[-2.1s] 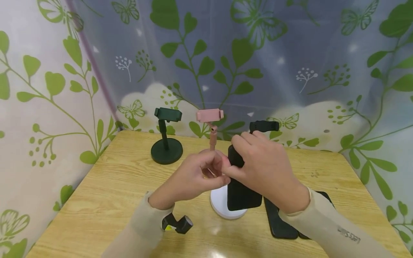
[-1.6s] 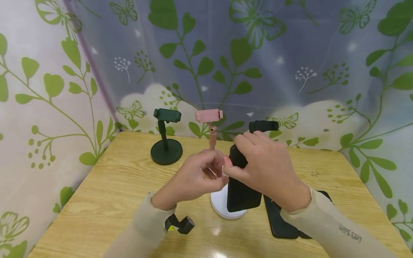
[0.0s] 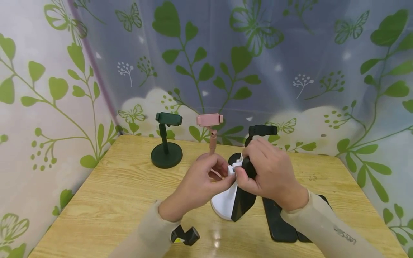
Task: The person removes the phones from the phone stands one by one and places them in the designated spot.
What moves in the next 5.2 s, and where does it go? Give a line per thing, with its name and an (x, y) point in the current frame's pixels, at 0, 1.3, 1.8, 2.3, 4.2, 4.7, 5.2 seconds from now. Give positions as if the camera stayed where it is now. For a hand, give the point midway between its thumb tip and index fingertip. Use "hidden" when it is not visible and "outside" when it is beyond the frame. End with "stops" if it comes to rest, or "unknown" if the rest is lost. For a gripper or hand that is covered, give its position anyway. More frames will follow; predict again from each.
black smartphone: (245, 189) (290, 214) hidden (380, 218) (357, 218) (354, 220) (358, 221)
black smartphone with silver edge: (324, 201) (324, 201) (324, 201) (324, 201) (324, 201) (326, 219) (325, 225)
right hand: (241, 160) (283, 186) (323, 184) (352, 190) (333, 192) (330, 195) unknown

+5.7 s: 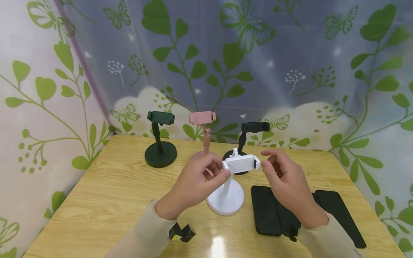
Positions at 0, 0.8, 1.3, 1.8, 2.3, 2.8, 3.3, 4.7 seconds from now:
white phone stand: (227, 183) (228, 184) (235, 185) (293, 159) (282, 147) (277, 145) stops
left hand: (226, 170) (225, 170) (216, 161) (215, 162) (214, 163) (219, 172) (209, 174) (170, 161)
right hand: (259, 158) (247, 160) (270, 150) (319, 128) (302, 123) (292, 123) (273, 149) (241, 172)

